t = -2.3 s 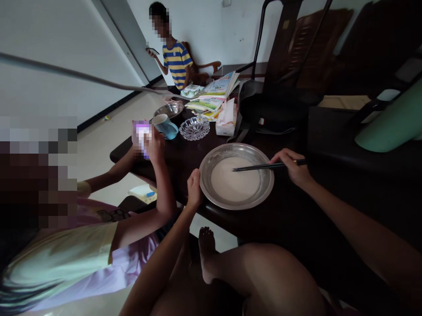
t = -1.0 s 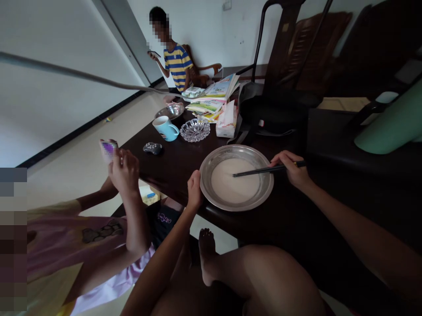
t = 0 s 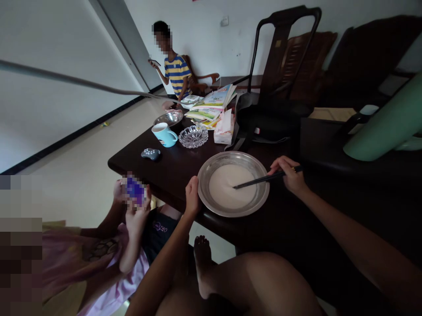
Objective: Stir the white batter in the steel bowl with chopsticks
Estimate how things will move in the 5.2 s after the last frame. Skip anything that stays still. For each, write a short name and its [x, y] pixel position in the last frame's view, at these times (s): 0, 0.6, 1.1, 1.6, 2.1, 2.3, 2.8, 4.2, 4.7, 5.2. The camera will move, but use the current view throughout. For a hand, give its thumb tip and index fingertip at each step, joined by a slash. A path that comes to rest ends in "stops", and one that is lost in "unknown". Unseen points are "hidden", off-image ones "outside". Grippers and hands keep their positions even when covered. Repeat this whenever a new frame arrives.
pair of black chopsticks: [268, 178] [264, 174] [270, 184] [268, 180] [270, 178] [260, 177] [266, 176] [259, 185] [268, 180] [261, 182]
right hand: [275, 161]/[268, 169] [274, 164]/[267, 172] [279, 166]/[271, 173] [281, 170]/[272, 178] [281, 163]/[272, 172] [271, 164]/[265, 172] [275, 164]/[267, 172] [274, 170]/[266, 177] [280, 167]/[271, 173] [275, 169]/[268, 175]

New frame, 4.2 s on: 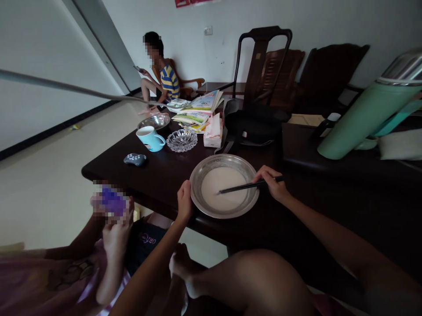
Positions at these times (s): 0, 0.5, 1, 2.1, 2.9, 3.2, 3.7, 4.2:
pair of black chopsticks: [251, 185] [259, 180] [252, 183] [257, 183] [254, 178] [254, 179] [253, 181] [260, 182]

